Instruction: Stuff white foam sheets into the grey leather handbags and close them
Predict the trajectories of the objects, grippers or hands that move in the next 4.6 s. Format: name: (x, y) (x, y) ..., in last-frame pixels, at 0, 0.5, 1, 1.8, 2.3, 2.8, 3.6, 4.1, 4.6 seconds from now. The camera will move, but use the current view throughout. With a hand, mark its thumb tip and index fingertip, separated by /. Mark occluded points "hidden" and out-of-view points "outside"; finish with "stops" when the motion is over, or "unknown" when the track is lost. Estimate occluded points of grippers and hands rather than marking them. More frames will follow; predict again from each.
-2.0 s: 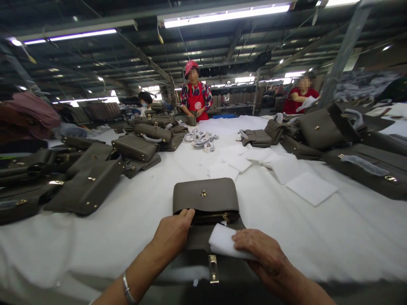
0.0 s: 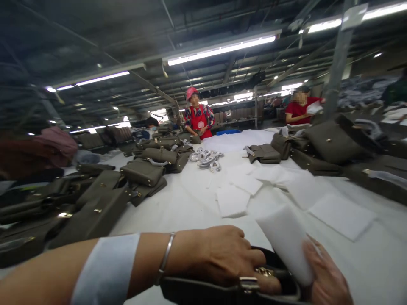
grey leather handbag: (235, 280) (256, 262) (246, 265) (240, 263) (235, 261) (214, 256) (226, 276) (242, 232) (238, 252)
white foam sheet: (286, 241) (281, 231) (275, 219) (249, 192) (241, 188) (233, 184) (230, 182) (222, 137) (293, 180)
left hand: (254, 291)/(275, 286) (245, 281)/(263, 269) (237, 259)/(238, 253) (225, 266)/(220, 267) (203, 303)/outside outside (209, 227)/(206, 193) (240, 183)/(238, 182) (196, 223)/(199, 223)

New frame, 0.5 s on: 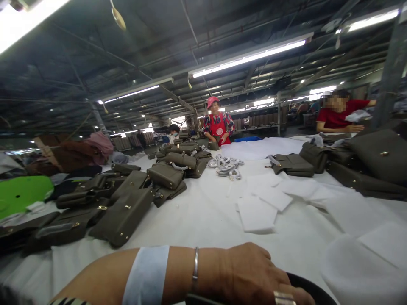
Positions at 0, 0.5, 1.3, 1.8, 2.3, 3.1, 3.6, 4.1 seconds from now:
grey leather handbag: (293, 295) (280, 297) (273, 293) (266, 292) (239, 280) outside (276, 256) (266, 278)
white foam sheet: (332, 263) (324, 247) (286, 209) (275, 203) (265, 197) (265, 195) (256, 147) (351, 202)
left hand: outside (276, 286)/(276, 279) (262, 290)/(257, 291) outside outside (244, 242)/(236, 204) (278, 198)/(274, 196) (224, 234)/(225, 235)

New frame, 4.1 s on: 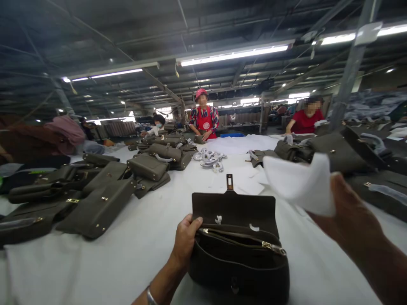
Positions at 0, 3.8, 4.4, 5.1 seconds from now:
white foam sheet: (299, 182) hidden (281, 217) (267, 219)
left hand: (202, 215)/(204, 217) outside unknown

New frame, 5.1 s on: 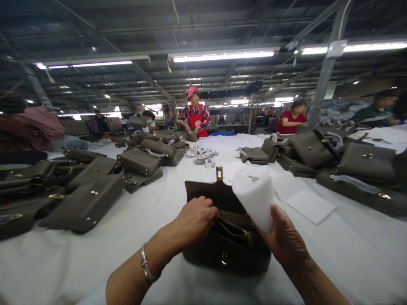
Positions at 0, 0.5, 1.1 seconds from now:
white foam sheet: (254, 197) (246, 202) (234, 209)
left hand: (214, 220)/(216, 221) (216, 233)/(207, 232) (211, 259)/(211, 240)
right hand: (273, 203)/(263, 192) (252, 218)/(264, 196) (245, 212)/(242, 198)

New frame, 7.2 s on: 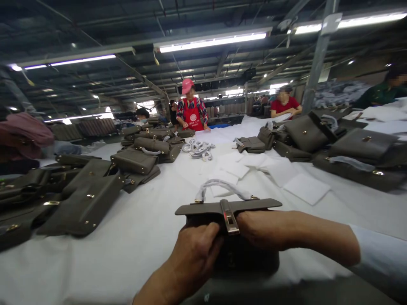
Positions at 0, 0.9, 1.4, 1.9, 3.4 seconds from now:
left hand: (218, 240)/(222, 237) (247, 227)/(258, 229) (247, 230)/(243, 238) (251, 226)/(247, 235) (251, 225)/(257, 225)
right hand: (249, 234)/(239, 241) (274, 226)/(261, 218) (276, 230)/(279, 232) (261, 231)/(266, 227) (273, 239)/(274, 234)

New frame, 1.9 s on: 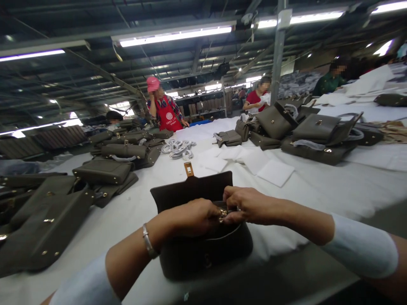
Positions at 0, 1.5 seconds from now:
left hand: (217, 220)/(215, 230) (217, 220)/(222, 219)
right hand: (227, 223)/(233, 218) (238, 228)/(238, 224)

